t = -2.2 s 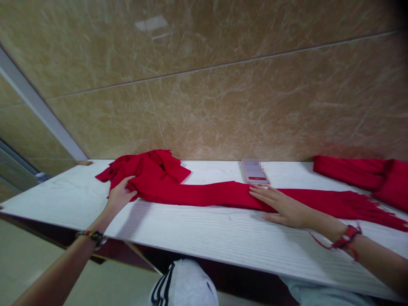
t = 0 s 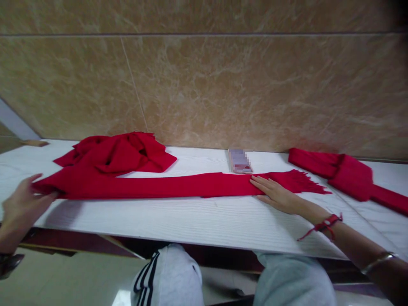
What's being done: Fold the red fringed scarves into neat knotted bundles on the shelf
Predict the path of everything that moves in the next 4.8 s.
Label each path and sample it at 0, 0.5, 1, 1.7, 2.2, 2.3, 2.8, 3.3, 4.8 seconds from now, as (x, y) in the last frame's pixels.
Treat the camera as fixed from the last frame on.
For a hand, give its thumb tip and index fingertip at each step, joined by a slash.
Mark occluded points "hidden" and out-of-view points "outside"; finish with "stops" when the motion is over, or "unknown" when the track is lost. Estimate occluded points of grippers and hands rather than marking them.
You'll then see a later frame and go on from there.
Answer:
red fringed scarf: (191, 185) (196, 189) (189, 191) (191, 192) (194, 191) (193, 192) (204, 190) (211, 187) (215, 182)
right hand: (259, 198)/(250, 182) (259, 199)/(252, 183) (221, 205)/(214, 183) (219, 207)/(210, 187) (221, 206)/(211, 186) (223, 205)/(213, 184) (246, 182)/(240, 180) (251, 173)/(247, 175) (263, 184)/(253, 173)

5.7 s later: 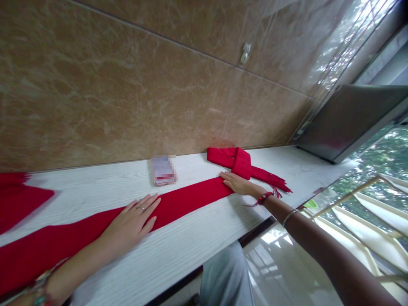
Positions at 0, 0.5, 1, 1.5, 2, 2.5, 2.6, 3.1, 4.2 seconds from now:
red fringed scarf: (102, 229) (97, 232) (93, 235) (93, 240) (96, 244) (92, 246) (93, 246) (75, 258) (56, 268)
left hand: (156, 218)/(161, 201) (155, 219)/(160, 202) (154, 223)/(157, 204) (150, 232)/(155, 210) (107, 253)/(109, 224) outside/(12, 266) outside (49, 277)/(63, 243) outside
right hand: (224, 182)/(219, 176) (195, 195)/(190, 184) (203, 191)/(197, 182) (211, 187)/(207, 178) (147, 216)/(141, 205) (152, 215)/(144, 205) (152, 215)/(145, 205) (105, 249)/(94, 232) outside

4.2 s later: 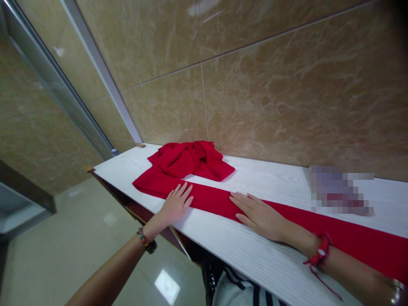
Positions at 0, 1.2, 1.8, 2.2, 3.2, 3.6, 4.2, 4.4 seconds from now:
red fringed scarf: (252, 211) (245, 207) (246, 208) (246, 208) (252, 210) (265, 213) (273, 212) (278, 211)
left hand: (191, 199)/(191, 187) (153, 188)/(160, 185) (145, 193)/(153, 186) (154, 187)/(152, 177) (164, 190)/(169, 182) (260, 209)/(260, 195) (256, 202)/(254, 192) (339, 225)/(327, 200)
right hand: (235, 215)/(228, 198) (194, 203)/(190, 201) (192, 208)/(186, 204) (189, 213)/(181, 203) (249, 211)/(241, 196) (276, 217)/(266, 199) outside (371, 232)/(346, 204)

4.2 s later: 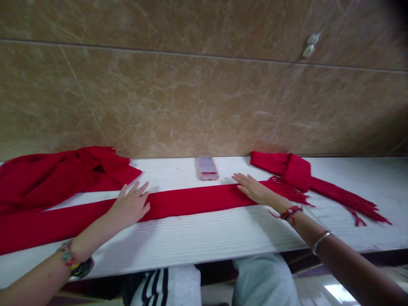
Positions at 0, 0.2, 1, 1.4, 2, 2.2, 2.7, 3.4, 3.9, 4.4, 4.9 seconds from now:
red fringed scarf: (164, 204) (164, 203) (164, 201) (164, 201) (167, 199) (169, 199) (194, 194) (191, 196) (187, 194) stops
left hand: (150, 202)/(152, 193) (197, 196)/(194, 182) (198, 198)/(196, 184) (198, 198)/(196, 184) (199, 198)/(197, 184) (200, 197)/(197, 184) (232, 192)/(233, 180) (187, 201)/(193, 189) (176, 203)/(183, 199) (165, 197)/(184, 195) (163, 203)/(183, 197)
right hand: (237, 187)/(230, 178) (206, 194)/(200, 181) (266, 185)/(262, 180) (271, 189)/(263, 182) (288, 189)/(279, 181) (275, 185)/(274, 183) (304, 171)/(302, 171) (211, 189)/(210, 189) (199, 205)/(192, 196) (203, 197)/(193, 196) (203, 198)/(191, 196)

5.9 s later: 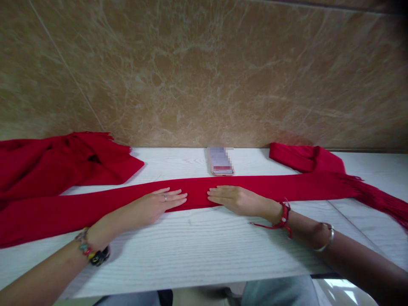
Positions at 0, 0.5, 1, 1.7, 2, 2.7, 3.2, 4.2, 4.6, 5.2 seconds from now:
red fringed scarf: (199, 193) (197, 195) (193, 199) (190, 200) (189, 201) (187, 206) (188, 204) (177, 206) (176, 208) (176, 210)
left hand: (164, 206)/(188, 202) (169, 208)/(182, 194) (147, 205)/(161, 198) (61, 234)/(80, 217) (53, 252)/(76, 229) (42, 236)/(84, 219) (34, 251)/(68, 228) outside/(26, 242) outside/(3, 256) (23, 247)/(46, 223)
right hand: (221, 205)/(206, 201) (217, 211)/(204, 192) (196, 208)/(184, 193) (158, 221)/(144, 210) (157, 225)/(141, 218) (140, 222)/(122, 220) (139, 230)/(124, 228) (64, 249)/(65, 244) (73, 244)/(69, 244) (57, 267)/(38, 261)

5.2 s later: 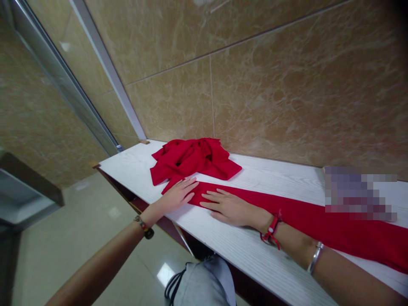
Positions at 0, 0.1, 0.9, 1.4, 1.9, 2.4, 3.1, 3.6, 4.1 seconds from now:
red fringed scarf: (301, 219) (300, 218) (306, 223) (322, 227) (321, 223) (326, 221) (346, 219) (330, 213) (344, 217)
left hand: (190, 194)/(196, 185) (194, 196)/(200, 187) (191, 196)/(197, 186) (197, 191)/(202, 182) (191, 187)/(196, 180) (276, 211)/(277, 194) outside outside outside
right hand: (210, 214)/(199, 205) (210, 211)/(200, 201) (210, 210)/(204, 196) (221, 204)/(219, 188) (277, 214)/(270, 195) (375, 241)/(356, 215) outside unknown

